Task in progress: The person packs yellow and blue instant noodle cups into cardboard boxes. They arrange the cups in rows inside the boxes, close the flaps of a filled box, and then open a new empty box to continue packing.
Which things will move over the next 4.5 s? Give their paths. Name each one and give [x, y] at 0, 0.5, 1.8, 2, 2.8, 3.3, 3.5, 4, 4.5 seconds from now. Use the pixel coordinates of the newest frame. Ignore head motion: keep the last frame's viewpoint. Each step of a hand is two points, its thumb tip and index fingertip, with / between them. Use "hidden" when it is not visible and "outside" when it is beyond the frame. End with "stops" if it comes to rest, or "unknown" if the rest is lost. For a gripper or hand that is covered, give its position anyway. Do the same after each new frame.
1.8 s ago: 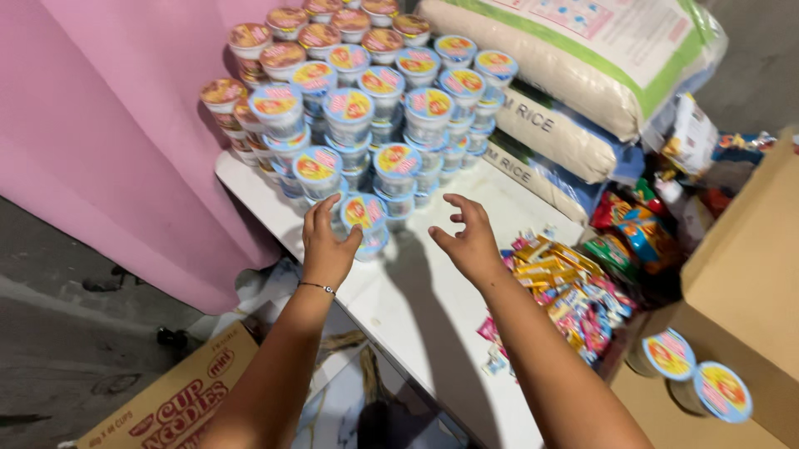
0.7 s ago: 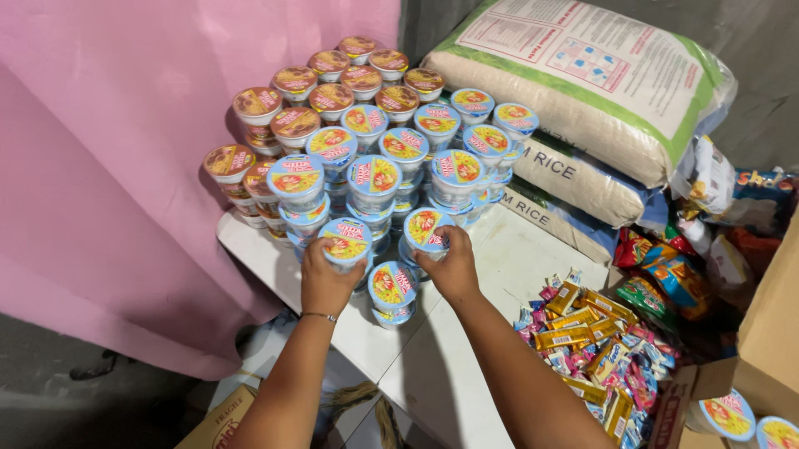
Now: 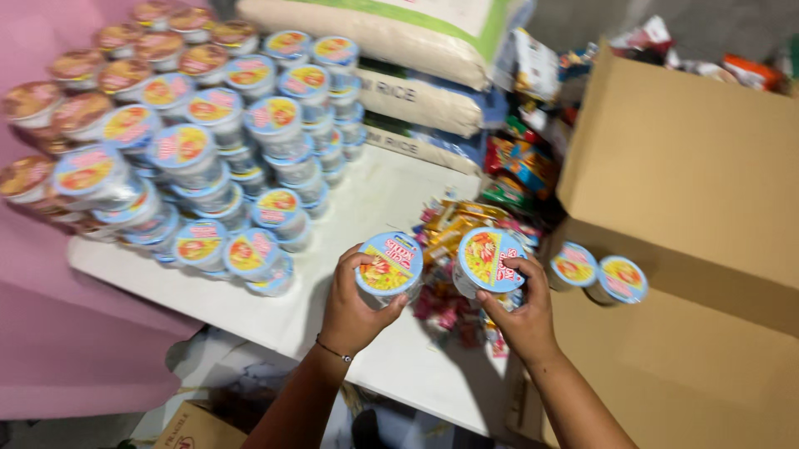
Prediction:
blue and yellow noodle cup: [388, 266] [607, 339] [586, 303] [600, 305] [590, 303] stops
blue and yellow noodle cup: [489, 262] [680, 352] [719, 362] [716, 361] [648, 322] [638, 322] [635, 322] [644, 319] [644, 319]
left hand: [401, 299]/[369, 259] [607, 373]/[581, 333] [596, 331]/[570, 289] [616, 348]/[590, 304] outside/[639, 430] [653, 447]/[635, 427] [654, 445]/[636, 426] [658, 448]/[642, 430] [610, 418]/[608, 399]
right hand: [480, 296]/[508, 263] [650, 379]/[682, 351] [692, 384]/[727, 364] [691, 384]/[725, 364] [634, 346]/[658, 325] [626, 347]/[649, 325] [620, 348]/[645, 325] [678, 395]/[683, 365] [617, 356]/[615, 331]

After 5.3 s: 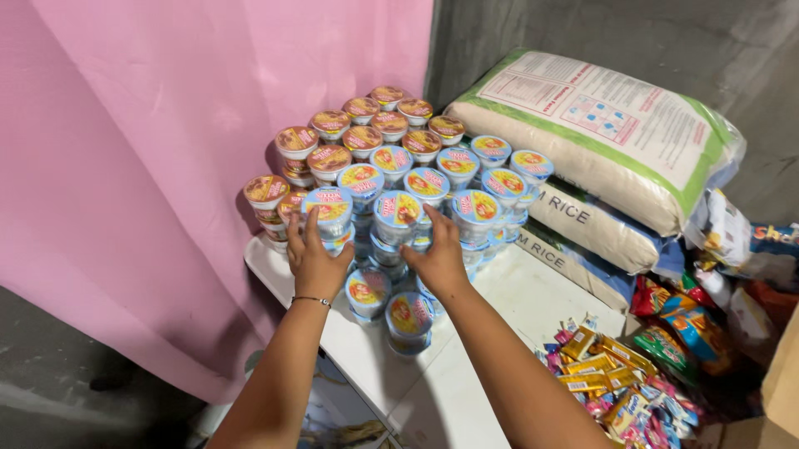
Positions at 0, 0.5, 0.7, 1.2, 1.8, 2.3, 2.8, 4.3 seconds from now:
blue and yellow noodle cup: [327, 211] [325, 210] [324, 207] [448, 294] outside outside outside outside
blue and yellow noodle cup: [397, 216] [396, 216] [395, 215] [533, 327] outside outside outside outside
left hand: [351, 247]/[315, 209] [347, 233]/[315, 213] [342, 230]/[310, 213] [446, 330]/[418, 284] outside outside outside outside
right hand: [401, 252]/[425, 207] [381, 241]/[406, 219] [381, 240]/[406, 221] [506, 362]/[548, 342] outside outside outside outside

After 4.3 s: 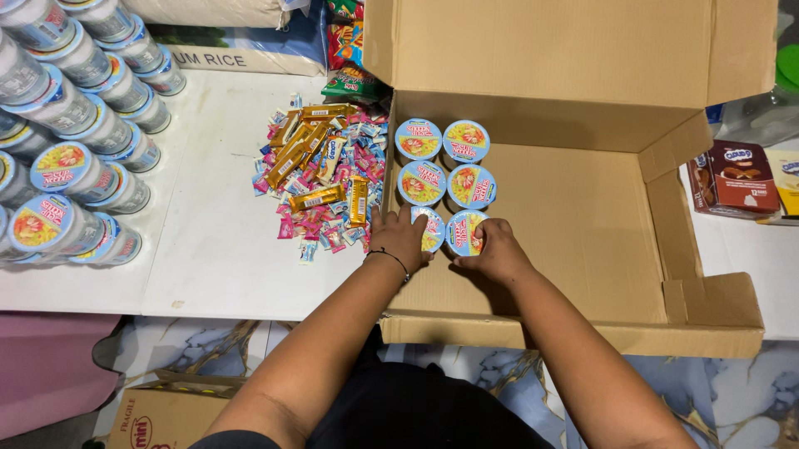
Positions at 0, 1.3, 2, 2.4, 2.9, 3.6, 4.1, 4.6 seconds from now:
blue and yellow noodle cup: outside outside outside outside outside outside [180, 182] [414, 244]
blue and yellow noodle cup: [51, 226] [51, 226] [51, 226] [51, 226] [74, 214] [67, 215] [276, 197] [483, 261]
left hand: [431, 260]/[421, 219] [437, 313]/[431, 308] [331, 301]/[331, 288] [65, 258]/[30, 239] [45, 237]/outside [23, 235]/outside [218, 219]/[167, 188] [431, 279]/[407, 196]
right hand: [458, 266]/[481, 237] [480, 298]/[490, 288] [458, 259]/[464, 252] [234, 217]/[241, 196] [59, 244]/[54, 195] [38, 251]/[43, 201] [261, 239]/[269, 187] [476, 298]/[496, 254]

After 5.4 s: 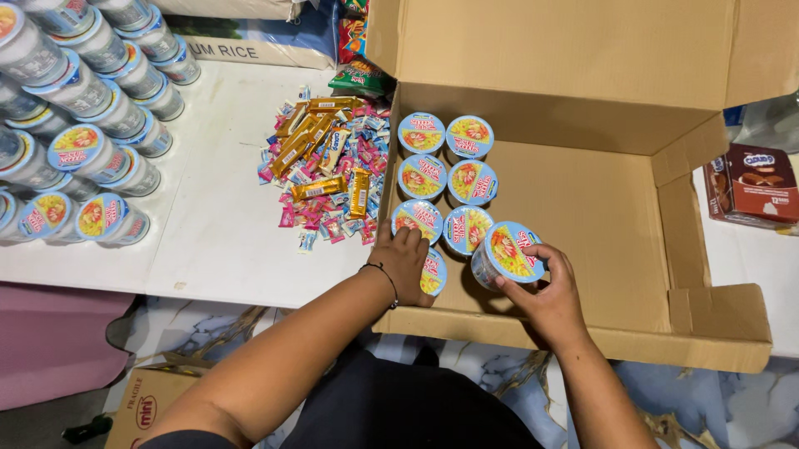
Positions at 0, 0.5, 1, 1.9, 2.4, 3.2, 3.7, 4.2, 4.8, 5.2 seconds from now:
blue and yellow noodle cup: [428, 273] [431, 279] [433, 278] [415, 296] stops
blue and yellow noodle cup: [509, 254] [497, 273] [480, 285] [461, 299] stops
blue and yellow noodle cup: outside outside outside outside outside outside outside outside outside [180, 72]
blue and yellow noodle cup: [19, 40] [19, 40] [19, 40] [19, 40] [19, 40] [19, 40] [15, 44] [51, 50] [63, 37] [280, 68]
left hand: [429, 301]/[416, 242] [420, 300]/[420, 242] [428, 291]/[425, 238] [432, 289]/[427, 227] [416, 290]/[432, 231] [127, 190]/[98, 153] outside [0, 81]/outside outside [197, 107]/[135, 69]
right hand: [500, 282]/[526, 253] [495, 304]/[512, 265] [484, 309]/[494, 278] [465, 284]/[460, 242] [471, 300]/[455, 249] [329, 170]/[341, 135] [26, 92]/[5, 13] [19, 87]/[24, 34] [9, 79]/[23, 26] [240, 114]/[262, 61]

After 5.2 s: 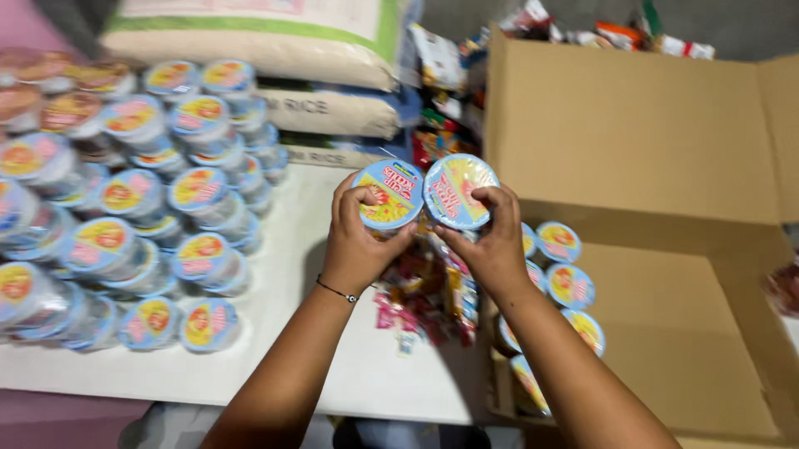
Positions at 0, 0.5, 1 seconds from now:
blue and yellow noodle cup: [387, 197] [599, 311] [603, 327]
blue and yellow noodle cup: [461, 192] [667, 318] [637, 282]
left hand: [410, 228]/[372, 200] [631, 347]/[600, 310] [632, 362]/[604, 322]
right hand: [439, 232]/[476, 194] [648, 346]/[688, 319] [629, 305]/[659, 283]

